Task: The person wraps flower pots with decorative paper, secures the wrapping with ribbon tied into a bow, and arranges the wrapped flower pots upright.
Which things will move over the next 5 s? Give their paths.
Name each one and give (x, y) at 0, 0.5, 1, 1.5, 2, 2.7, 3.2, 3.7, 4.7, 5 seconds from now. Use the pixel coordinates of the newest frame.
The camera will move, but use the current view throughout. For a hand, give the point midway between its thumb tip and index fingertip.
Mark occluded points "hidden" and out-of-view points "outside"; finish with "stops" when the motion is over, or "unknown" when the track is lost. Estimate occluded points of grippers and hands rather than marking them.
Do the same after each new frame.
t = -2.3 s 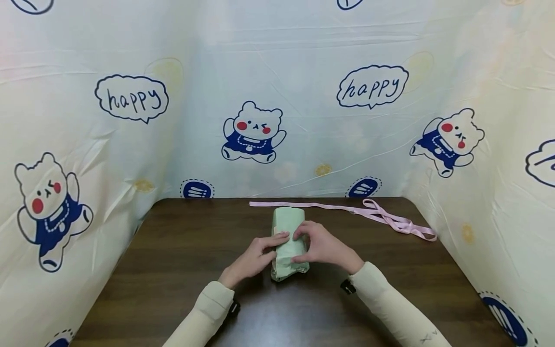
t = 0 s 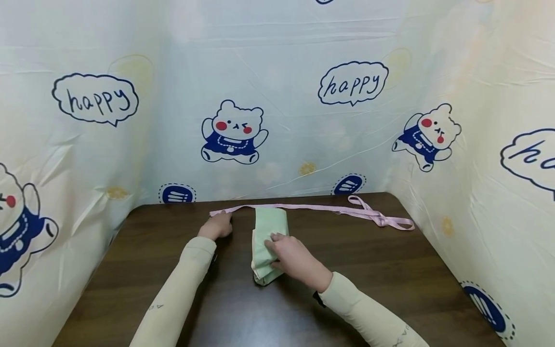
green paper-wrapped flower pots: (270, 244) (269, 244) (270, 244) (270, 243) (269, 243) (271, 245) (271, 245) (275, 245) (281, 212) (282, 210)
pink ribbon: (336, 209) (311, 215) (302, 215) (296, 214) (295, 215) (320, 225) stops
left hand: (221, 221) (175, 227) (170, 225) (186, 227) (203, 222) (252, 241) (257, 241) (259, 239) (268, 207) (268, 204)
right hand: (260, 256) (259, 256) (259, 257) (259, 256) (259, 256) (261, 255) (259, 254) (272, 237) (280, 205) (279, 203)

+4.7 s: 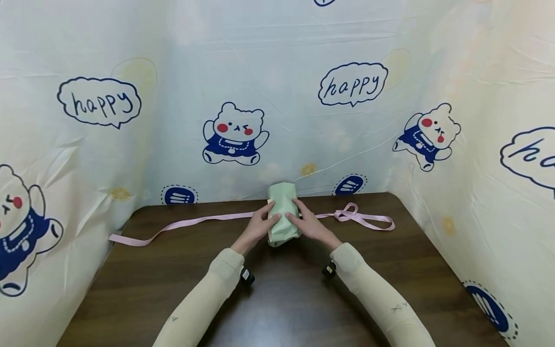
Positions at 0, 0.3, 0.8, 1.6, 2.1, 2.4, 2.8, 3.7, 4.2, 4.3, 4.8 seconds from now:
green paper-wrapped flower pots: (283, 213) (283, 211) (282, 214) (285, 240) (287, 234) (285, 226) (285, 228) stops
pink ribbon: (319, 216) (319, 216) (319, 216) (319, 216) (319, 216) (319, 216) (319, 216) (319, 216) (260, 236) (260, 235) (258, 231)
left hand: (269, 207) (269, 205) (268, 206) (271, 233) (273, 229) (271, 221) (272, 221) (262, 228) (200, 225) (185, 228) (129, 232)
right hand: (281, 206) (281, 204) (278, 204) (282, 229) (284, 227) (282, 219) (282, 219) (271, 238) stops

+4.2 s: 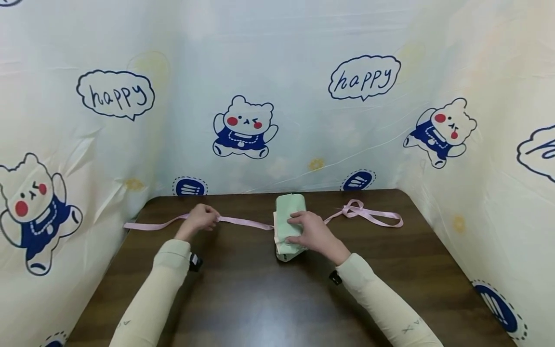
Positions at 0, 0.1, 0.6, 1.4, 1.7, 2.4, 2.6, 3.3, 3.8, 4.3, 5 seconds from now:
pink ribbon: (266, 227) (266, 226) (265, 225) (266, 225) (267, 224) (265, 224) (269, 223) (296, 203) (292, 203) (290, 202) (302, 217)
left hand: (209, 217) (195, 219) (143, 221) (175, 213) (206, 203) (275, 183) (294, 183) (280, 206) (279, 227) (286, 233) (284, 233)
right hand: (278, 231) (278, 231) (278, 231) (278, 231) (278, 232) (274, 233) (273, 233) (275, 233) (278, 231) (293, 209) (344, 231)

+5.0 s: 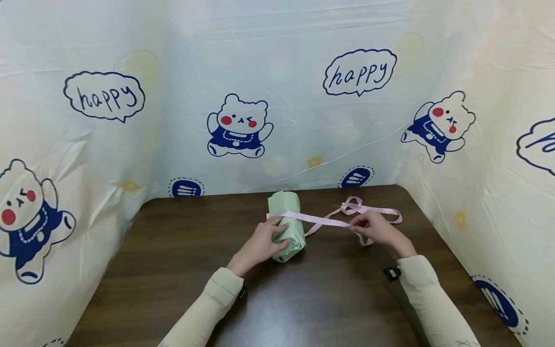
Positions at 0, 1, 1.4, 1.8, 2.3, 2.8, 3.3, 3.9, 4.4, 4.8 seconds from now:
pink ribbon: (299, 216) (297, 215) (295, 215) (295, 214) (294, 213) (293, 213) (272, 212) (286, 210) stops
left hand: (281, 233) (280, 233) (280, 234) (281, 233) (282, 234) (284, 233) (284, 234) (276, 226) (270, 210) (274, 214)
right hand: (342, 230) (397, 240) (371, 220) (354, 226) (324, 203) (284, 199) (250, 200) (283, 232) stops

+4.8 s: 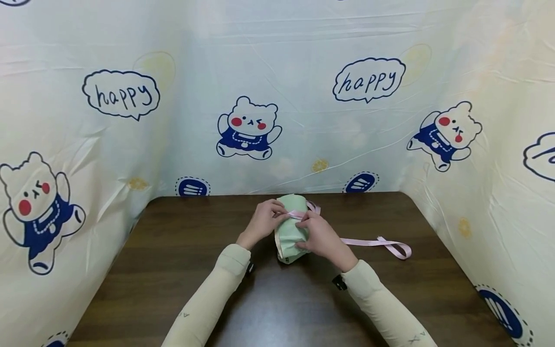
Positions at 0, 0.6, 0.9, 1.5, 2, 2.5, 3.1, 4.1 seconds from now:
left hand: (281, 215) (228, 196) (191, 193) (155, 199) (219, 211) (249, 221) (281, 181) (305, 192)

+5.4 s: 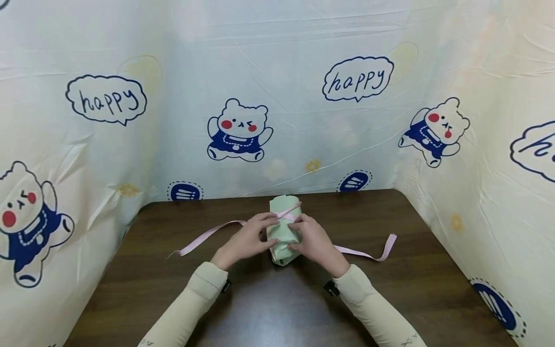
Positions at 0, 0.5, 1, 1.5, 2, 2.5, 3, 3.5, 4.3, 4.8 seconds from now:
green paper-wrapped flower pots: (284, 230) (288, 230) (289, 229) (288, 229) (289, 230) (294, 229) (301, 226) (301, 226) (296, 227) (294, 228)
pink ribbon: (285, 215) (288, 213) (287, 208) (286, 208) (288, 210) (292, 211) (298, 210) (297, 211) (295, 219) (293, 217)
left hand: (271, 232) (280, 237) (281, 238) (281, 238) (282, 238) (289, 240) (299, 240) (298, 240) (289, 241) (280, 240)
right hand: (279, 237) (287, 231) (294, 202) (294, 216) (297, 229) (301, 225) (310, 229) (309, 224) (295, 219) (302, 224)

